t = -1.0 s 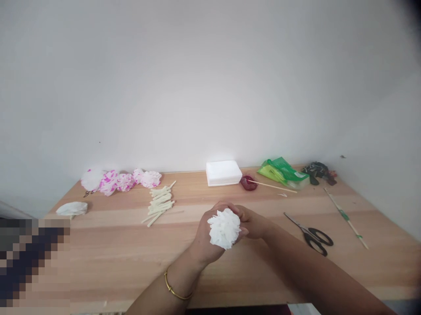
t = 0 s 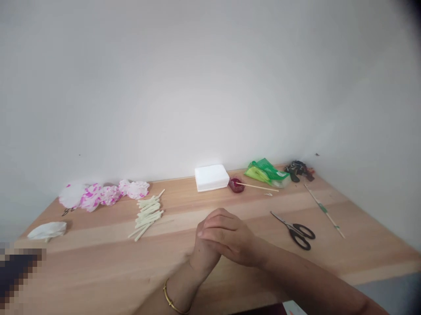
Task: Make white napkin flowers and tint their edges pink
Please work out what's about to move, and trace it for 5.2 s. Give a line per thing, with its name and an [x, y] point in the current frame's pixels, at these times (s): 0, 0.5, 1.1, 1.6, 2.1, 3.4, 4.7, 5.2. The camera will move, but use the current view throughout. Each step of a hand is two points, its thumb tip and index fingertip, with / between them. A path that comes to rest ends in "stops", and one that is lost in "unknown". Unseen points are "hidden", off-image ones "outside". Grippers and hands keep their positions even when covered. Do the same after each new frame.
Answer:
white napkin flower with pink tint: [210, 226] [210, 222] [211, 218] [205, 209] [201, 213] [207, 221] [201, 216] [203, 222]
pink-tipped wooden skewer: [256, 186] [256, 186] [262, 182] [272, 183] [239, 210] [243, 205] [251, 222] [258, 217]
left hand: [224, 224]/[225, 228] [226, 219]/[216, 231] [227, 216]/[219, 227] [221, 206]/[211, 215] [220, 210]/[209, 219] [219, 211]/[209, 223] [218, 211]/[205, 221] [220, 215]/[207, 223]
right hand: [207, 244]/[198, 239] [259, 187]/[260, 193] [265, 181]/[257, 182] [274, 180]/[271, 184] [253, 200]/[252, 208] [261, 197]/[256, 202] [266, 222]/[258, 222] [273, 216]/[265, 217]

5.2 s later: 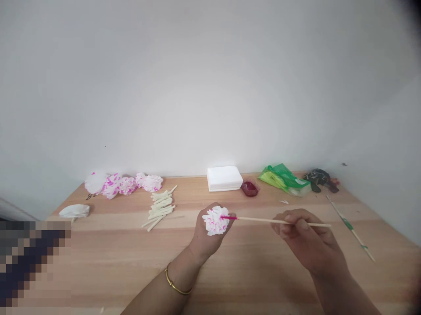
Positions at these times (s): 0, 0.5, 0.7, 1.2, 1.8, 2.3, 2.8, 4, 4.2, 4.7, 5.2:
pink-tipped wooden skewer: [276, 221] [278, 220] [277, 230] [278, 226] [274, 227] [277, 249] [283, 248] [268, 229] [275, 220] [280, 216] [303, 189]
left hand: [234, 215]/[220, 222] [235, 217]/[222, 223] [233, 217]/[218, 221] [233, 222]/[218, 220] [237, 223]/[224, 225] [235, 220]/[222, 222] [232, 215]/[221, 220] [240, 233]/[223, 226] [237, 232]/[223, 223] [237, 234]/[221, 224] [240, 230]/[226, 232]
right hand: [293, 223]/[283, 223] [298, 226]/[290, 224] [296, 236]/[287, 233] [296, 229]/[289, 229] [296, 232]/[286, 231] [296, 259]/[282, 260] [297, 255]/[284, 254] [296, 229]/[284, 228] [297, 218]/[288, 218] [306, 212]/[294, 216] [310, 188]/[301, 188]

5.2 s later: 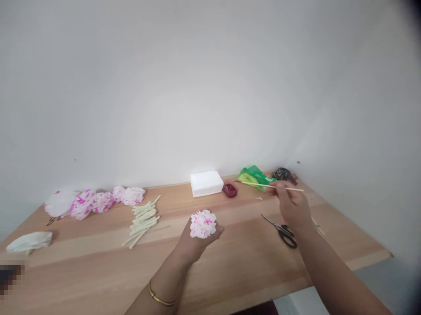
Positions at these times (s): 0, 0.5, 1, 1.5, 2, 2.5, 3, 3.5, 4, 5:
white napkin flower with pink tint: [203, 224] [204, 224] [203, 222] [195, 221] [196, 218] [217, 216] [218, 220] [219, 219] [217, 220] [217, 215]
pink-tipped wooden skewer: [270, 186] [244, 195] [249, 194] stops
left hand: [223, 229]/[211, 233] [221, 221]/[208, 226] [216, 216]/[204, 223] [210, 213]/[204, 225] [213, 220]/[208, 210] [220, 238]/[205, 200] [236, 257]/[215, 202] [235, 257]/[202, 198] [237, 250]/[211, 200] [215, 216]/[221, 214]
right hand: [275, 185]/[269, 186] [242, 198]/[240, 192] [263, 201]/[273, 182] [240, 211]/[236, 206] [205, 222]/[200, 224] [214, 221]/[211, 224] [218, 220]/[214, 227] [219, 220]/[210, 221] [215, 224]/[215, 231] [214, 218]/[207, 212]

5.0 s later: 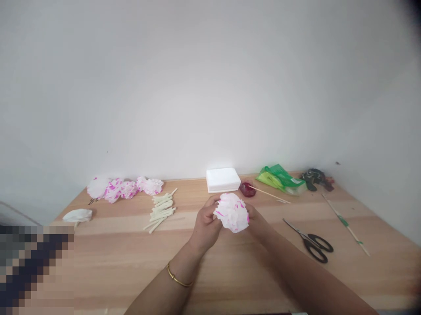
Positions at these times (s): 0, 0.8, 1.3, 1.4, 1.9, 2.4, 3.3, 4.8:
white napkin flower with pink tint: [232, 213] [232, 208] [225, 203] [218, 199] [197, 203] [194, 199] [179, 184] [169, 183]
white napkin flower with pink tint: [113, 190] [113, 190] [113, 190] [113, 190] [113, 190] [113, 190] [113, 190] [87, 194]
left hand: [230, 214]/[236, 212] [225, 211]/[233, 206] [217, 213]/[218, 215] [206, 213]/[208, 212] [96, 197]/[98, 195] [117, 199]/[116, 183] [127, 182]/[134, 175] [88, 189]/[86, 188]
right hand: [229, 215]/[221, 208] [227, 224]/[232, 187] [219, 207]/[221, 186] [212, 204]/[214, 184] [193, 206]/[195, 190] [190, 202]/[193, 186] [183, 187]/[175, 174] [114, 192]/[116, 194]

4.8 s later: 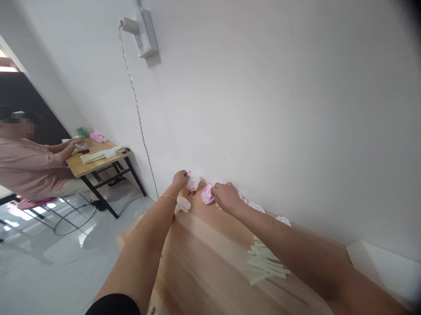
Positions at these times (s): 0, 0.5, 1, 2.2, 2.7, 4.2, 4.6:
white napkin flower with pink tint: [208, 194] [203, 187] [208, 188] [208, 188] [211, 184] [205, 185] [205, 185]
white napkin flower with pink tint: [224, 202] [224, 202] [224, 202] [223, 203] [225, 200] [219, 194] [220, 193]
white napkin flower with pink tint: [242, 199] [242, 199] [242, 199] hidden hidden [230, 199] [232, 199]
right hand: [215, 195]/[214, 197] [207, 193]/[207, 188] [220, 184]/[215, 182] [230, 197]/[225, 196] [231, 197]/[229, 197] [232, 196]/[231, 190] [259, 213]/[256, 203]

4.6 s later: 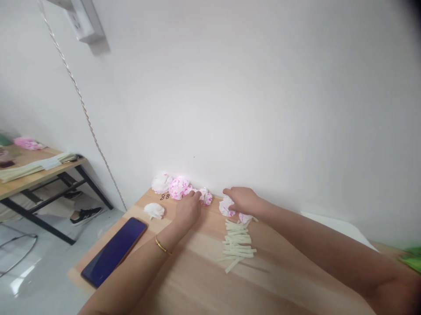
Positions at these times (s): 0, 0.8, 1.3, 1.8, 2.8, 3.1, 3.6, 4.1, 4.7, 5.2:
white napkin flower with pink tint: [245, 218] [245, 218] [245, 218] [242, 215] [236, 209] [227, 207] [227, 203] [226, 203] [227, 202] [230, 203]
white napkin flower with pink tint: [205, 197] [200, 194] stops
white napkin flower with pink tint: [227, 207] [211, 202] [210, 205] [212, 203] [216, 199] stops
right hand: [229, 206]/[226, 197] [215, 199]/[211, 198] [203, 195]/[205, 192] [207, 189]/[207, 192] [243, 204]/[235, 203] [231, 201]/[226, 203] [232, 196]/[227, 194] [227, 207]/[225, 199] [226, 211]/[225, 195] [236, 209]/[232, 196]

